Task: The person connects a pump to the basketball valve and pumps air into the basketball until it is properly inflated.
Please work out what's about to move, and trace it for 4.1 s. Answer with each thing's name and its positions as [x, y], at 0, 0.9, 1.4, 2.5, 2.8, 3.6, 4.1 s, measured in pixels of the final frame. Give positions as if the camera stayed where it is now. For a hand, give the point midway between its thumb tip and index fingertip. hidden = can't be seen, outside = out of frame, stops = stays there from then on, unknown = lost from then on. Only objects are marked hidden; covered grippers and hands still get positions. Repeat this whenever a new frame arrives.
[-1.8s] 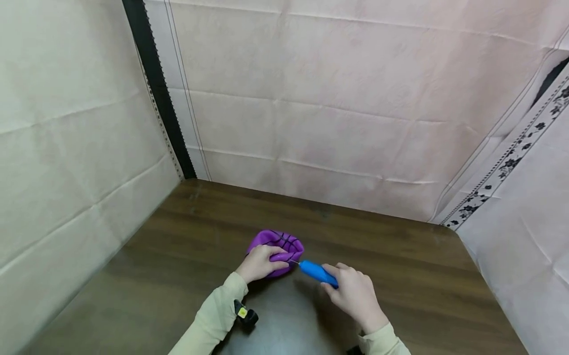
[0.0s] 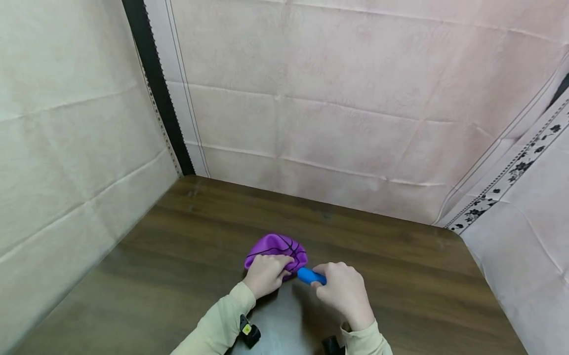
blue hand pump: [314, 278] [304, 275] [315, 270] [314, 269] [313, 269] [305, 271] [304, 270]
left hand: [291, 267] [289, 268] [287, 260] [283, 257] [283, 257] [290, 262] [289, 263]

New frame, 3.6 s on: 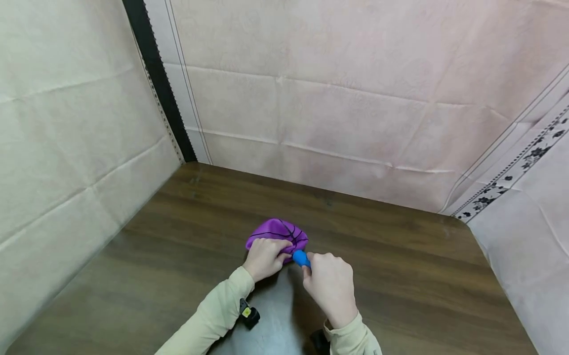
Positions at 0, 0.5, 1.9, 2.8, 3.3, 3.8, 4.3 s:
purple basketball: [276, 238] [277, 238] [268, 229] [252, 235] [243, 237] [250, 240] [238, 237]
blue hand pump: [304, 260] [303, 259] [309, 253] [305, 246] [296, 240] [303, 249] [288, 238]
left hand: [290, 251] [289, 251] [287, 239] [320, 248] [311, 244] [318, 253] [304, 243]
right hand: [307, 269] [306, 268] [304, 254] [330, 240] [355, 238] [323, 245] [342, 251]

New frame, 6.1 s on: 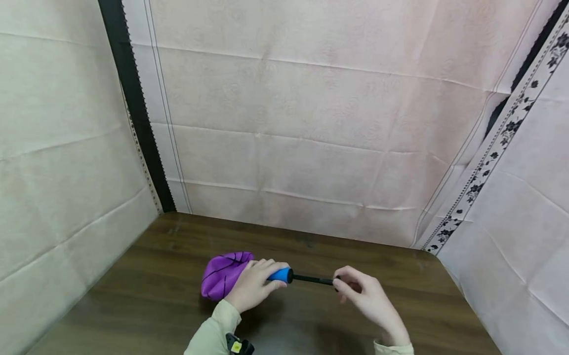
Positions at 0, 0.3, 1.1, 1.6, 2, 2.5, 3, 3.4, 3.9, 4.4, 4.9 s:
right hand: [328, 282] [333, 279] [307, 275] [332, 277] [303, 279] [321, 274] [322, 273] [309, 275] [323, 271] [325, 267] [301, 276]

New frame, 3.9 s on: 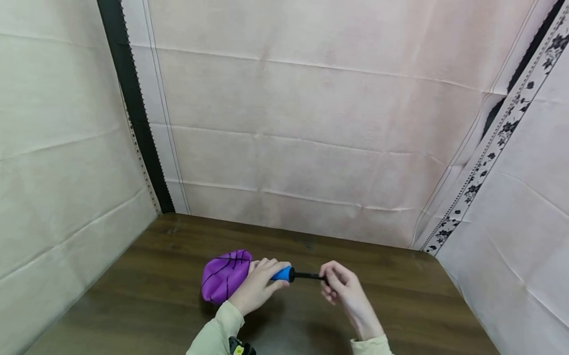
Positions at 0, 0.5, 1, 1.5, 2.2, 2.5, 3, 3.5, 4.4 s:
right hand: [322, 272] [324, 268] [300, 276] [329, 273] [323, 270] [304, 273] [332, 267] [315, 269] [329, 267]

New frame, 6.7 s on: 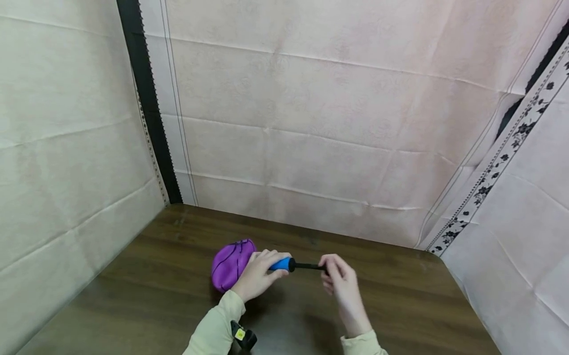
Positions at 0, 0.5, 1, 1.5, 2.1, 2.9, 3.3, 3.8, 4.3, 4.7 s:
blue hand pump: [276, 263] [283, 270] [282, 268] [278, 265] [285, 271] [288, 272] [282, 267] [289, 272] [279, 264] [283, 265]
left hand: [290, 265] [296, 272] [295, 269] [293, 268] [300, 274] [302, 275] [296, 269] [303, 275] [293, 267] [296, 267]
right hand: [320, 261] [306, 270] [327, 268] [325, 267] [308, 270] [311, 272] [332, 271] [313, 273] [316, 266] [318, 264]

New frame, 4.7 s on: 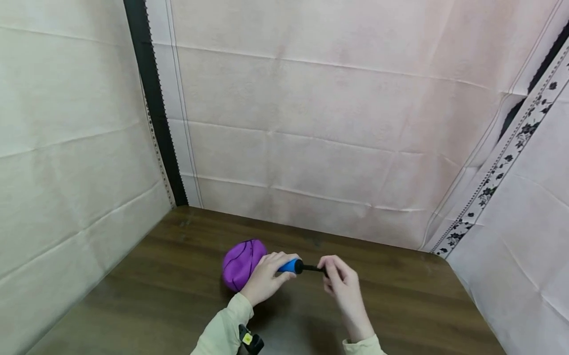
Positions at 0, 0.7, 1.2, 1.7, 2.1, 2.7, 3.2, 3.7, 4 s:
purple basketball: [244, 265] [245, 267] [239, 266] [238, 263] [240, 265] [239, 264] [237, 262] [239, 265] [232, 261]
right hand: [319, 263] [314, 264] [327, 260] [334, 259] [310, 265] [319, 265] [324, 266] [310, 271] [333, 265]

